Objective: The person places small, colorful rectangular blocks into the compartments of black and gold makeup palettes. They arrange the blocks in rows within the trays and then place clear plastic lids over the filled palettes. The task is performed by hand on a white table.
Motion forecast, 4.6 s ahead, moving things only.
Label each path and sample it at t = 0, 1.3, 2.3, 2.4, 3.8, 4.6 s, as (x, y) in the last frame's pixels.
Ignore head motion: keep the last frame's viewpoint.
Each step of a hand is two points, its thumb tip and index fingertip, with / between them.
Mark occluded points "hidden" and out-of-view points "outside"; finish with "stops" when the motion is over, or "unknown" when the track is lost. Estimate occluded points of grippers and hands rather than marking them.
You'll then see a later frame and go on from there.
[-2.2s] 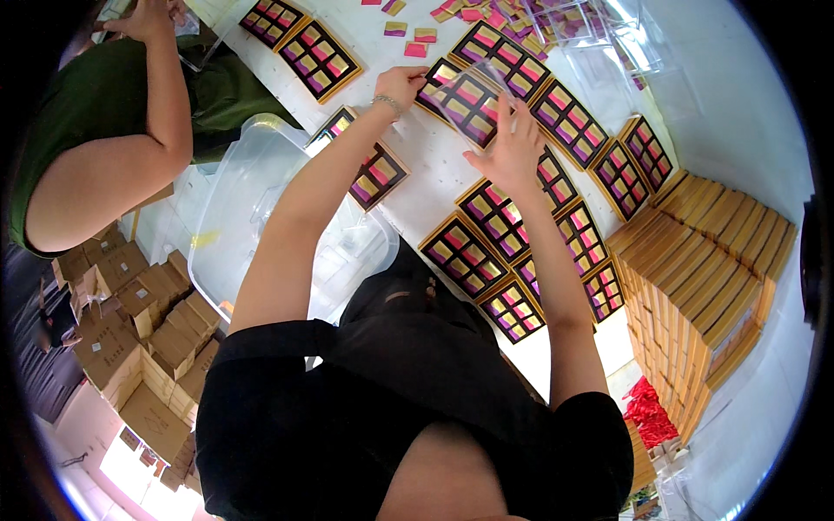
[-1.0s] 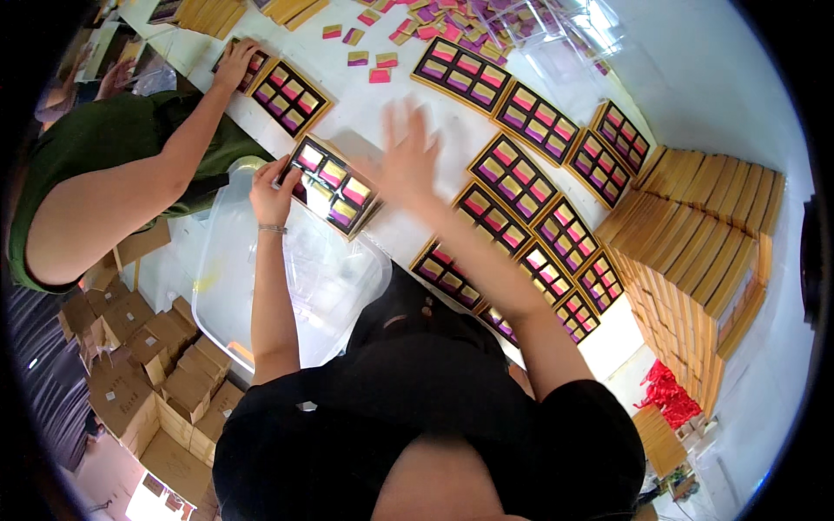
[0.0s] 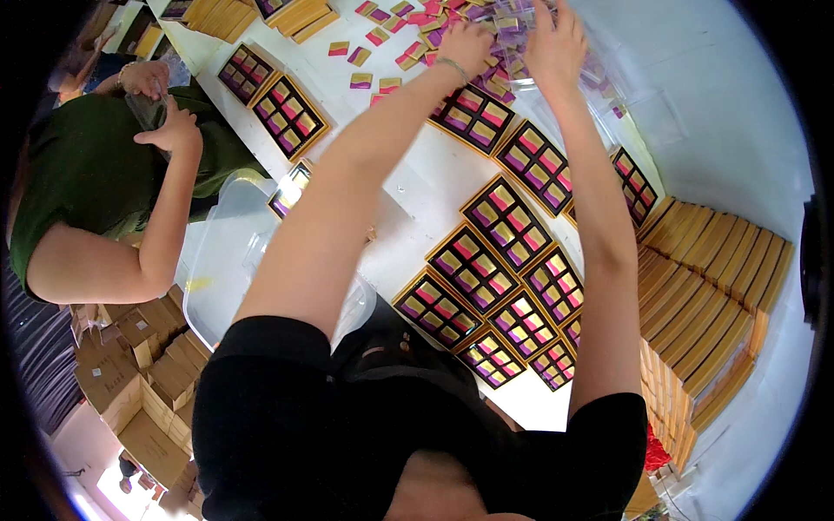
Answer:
black and gold palette: (472, 117) (416, 137) (302, 210) (301, 222) (586, 438) (613, 432)
clear plastic lid: (532, 55) (416, 134) (299, 213) (298, 226) (586, 440) (615, 432)
stack of lidded palettes: (332, 233) (332, 233) (293, 229) (299, 242) (579, 420) (607, 413)
left hand: (490, 46)/(490, 35) (382, 130)/(388, 83) (279, 218)/(283, 205) (278, 222)/(296, 208) (594, 435)/(594, 419) (483, 153)/(478, 122)
right hand: (525, 36)/(539, 2) (423, 182)/(442, 116) (292, 248)/(328, 178) (288, 244)/(332, 171) (594, 442)/(588, 428) (571, 377)/(579, 370)

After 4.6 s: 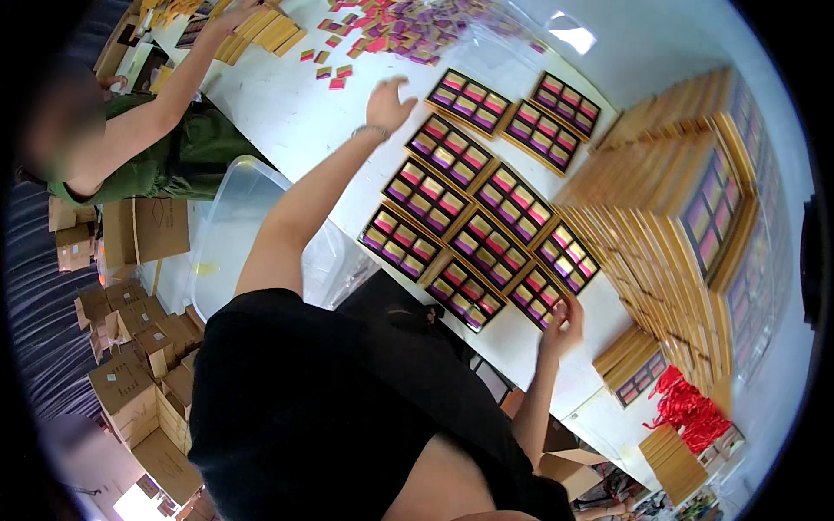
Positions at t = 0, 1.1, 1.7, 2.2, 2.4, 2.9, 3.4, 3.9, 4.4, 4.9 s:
black and gold palette: (469, 100) (470, 101) (363, 103) (359, 105) (357, 105) (355, 98) (357, 101) (342, 130) (330, 121) (330, 121)
clear plastic lid: hidden (459, 78) (357, 96) (351, 99) (350, 99) (350, 93) (353, 97) (341, 129) (330, 120) (330, 120)
black and gold palette: (450, 150) (450, 150) (450, 150) (450, 150) (450, 150) (450, 150) (450, 150) (450, 150) (435, 130) (425, 116)
clear plastic lid: hidden hidden hidden hidden hidden hidden hidden hidden (489, 99) (423, 97)
left hand: (412, 101)/(404, 80) (443, 90)/(441, 91) (338, 116)/(340, 119) (336, 110)/(342, 124) (335, 109)/(342, 123) (350, 98)/(343, 90) (351, 111)/(342, 93) (332, 156)/(328, 134) (406, 108)/(404, 102) (416, 85)/(418, 75)
right hand: (560, 305)/(568, 294) (483, 134)/(524, 88) (388, 130)/(373, 82) (384, 135)/(376, 88) (382, 138)/(373, 92) (384, 133)/(372, 89) (388, 141)/(376, 96) (434, 47)/(460, 15) (526, 125)/(473, 120) (438, 148)/(445, 86)

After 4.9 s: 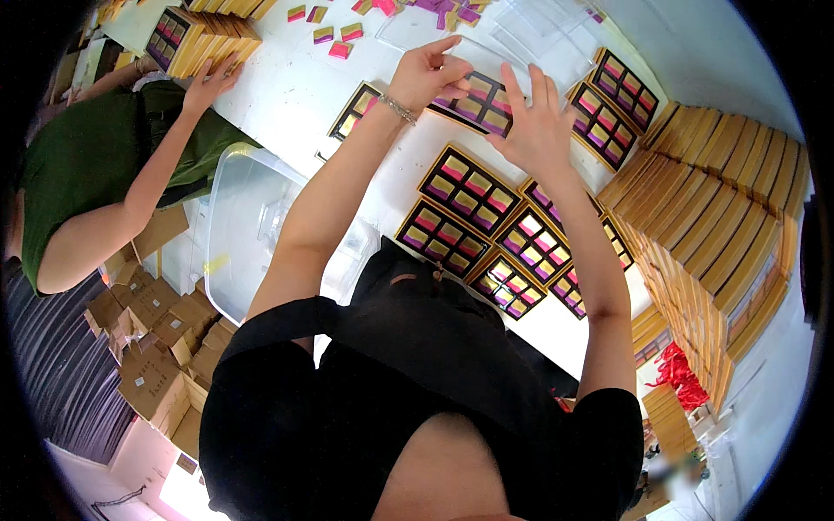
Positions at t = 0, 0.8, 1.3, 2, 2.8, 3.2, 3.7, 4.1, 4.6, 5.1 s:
black and gold palette: (357, 113) (357, 113) (355, 132) (492, 134) (495, 140) stops
clear plastic lid: (357, 112) (357, 112) (351, 131) hidden hidden hidden hidden hidden hidden hidden
black and gold palette: (476, 102) (472, 100) (445, 92) (503, 132) stops
clear plastic lid: (480, 85) (470, 97) (442, 90) (502, 130) stops
black and gold palette: (469, 190) (469, 190) (469, 190) (469, 190) (469, 190) (469, 184) (437, 163) (394, 170) (394, 170) (404, 155)
clear plastic lid: (412, 30) (412, 30) (412, 30) (420, 35) (468, 224) (505, 238) (480, 236) (372, 232) (400, 192) (399, 158)
left hand: (461, 60)/(459, 41) (449, 82)/(442, 76) (328, 127)/(310, 119) (456, 72)/(414, 42) (385, 127)/(367, 103) (426, 148)/(421, 136) (392, 149)/(390, 139) (355, 218)/(356, 189) (336, 153)/(345, 143) (375, 143)/(366, 128)
right hand: (489, 140)/(505, 69) (483, 141)/(482, 82) (464, 127)/(448, 71) (531, 130)/(550, 116) (480, 260)/(514, 206) (503, 266)/(551, 223) (488, 272)/(499, 222) (414, 254)/(440, 181) (435, 225)/(442, 168) (422, 186)/(416, 132)

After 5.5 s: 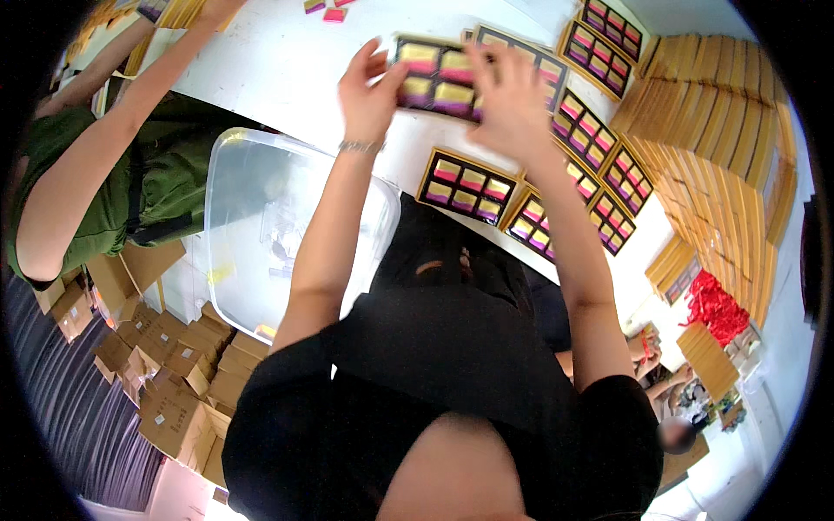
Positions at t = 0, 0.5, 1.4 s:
black and gold palette: (513, 76) (488, 65) (686, 284)
black and gold palette: (524, 68) (492, 60) (693, 290)
black and gold palette: (447, 78) (492, 53) (701, 297)
clear plastic lid: (447, 77) (490, 52) (702, 298)
left hand: (405, 66)/(378, 43) (448, 46)/(457, 41) (586, 192)/(571, 135)
right hand: (476, 125)/(471, 50) (516, 49)/(525, 43) (696, 315)/(689, 296)

